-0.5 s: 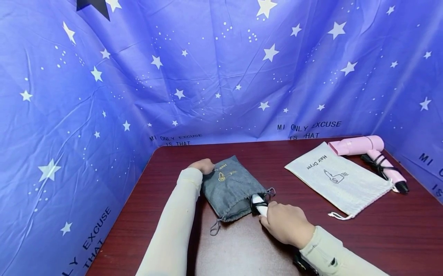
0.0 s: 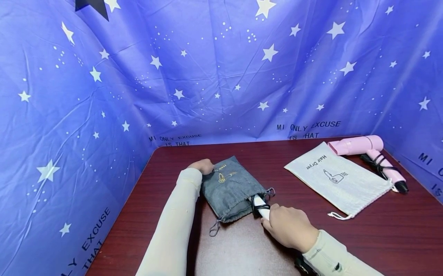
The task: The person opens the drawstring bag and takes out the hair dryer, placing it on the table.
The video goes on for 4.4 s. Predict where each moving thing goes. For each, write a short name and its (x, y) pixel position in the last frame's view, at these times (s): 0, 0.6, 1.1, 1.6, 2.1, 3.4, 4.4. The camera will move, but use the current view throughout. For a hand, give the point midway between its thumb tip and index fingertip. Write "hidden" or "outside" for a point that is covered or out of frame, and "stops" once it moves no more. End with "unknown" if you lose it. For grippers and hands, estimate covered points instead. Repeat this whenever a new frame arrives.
right hand: (275, 221) (276, 223) (279, 224) (280, 226) (283, 231) (288, 236) (293, 240)

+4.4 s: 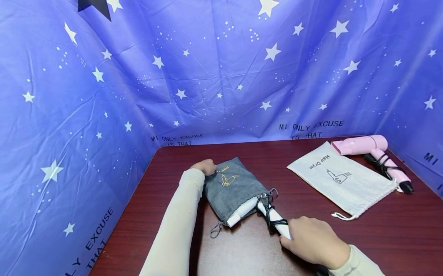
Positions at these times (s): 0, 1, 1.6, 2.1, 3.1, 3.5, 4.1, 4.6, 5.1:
left hand: (220, 169) (221, 170) (221, 170) (221, 171) (228, 163) (226, 165) stops
right hand: (296, 241) (299, 243) (302, 244) (303, 243) (290, 231) (292, 232) (294, 233) (293, 235) (295, 238)

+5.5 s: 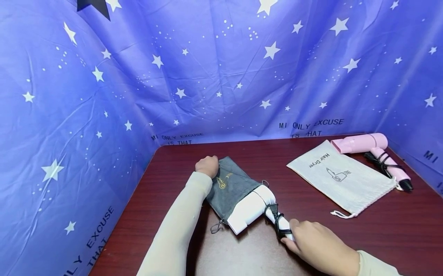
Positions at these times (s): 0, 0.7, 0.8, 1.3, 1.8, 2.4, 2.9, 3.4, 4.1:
white hair dryer with black cord: (262, 202) (266, 203) (267, 202) (271, 197) (272, 189) (275, 179) (274, 173) (274, 166) (275, 157)
left hand: (221, 163) (220, 162) (220, 162) (221, 161) (225, 170) (229, 178) stops
right hand: (297, 239) (302, 240) (302, 239) (304, 233) (303, 224) (301, 211) (298, 203) (296, 194) (294, 184)

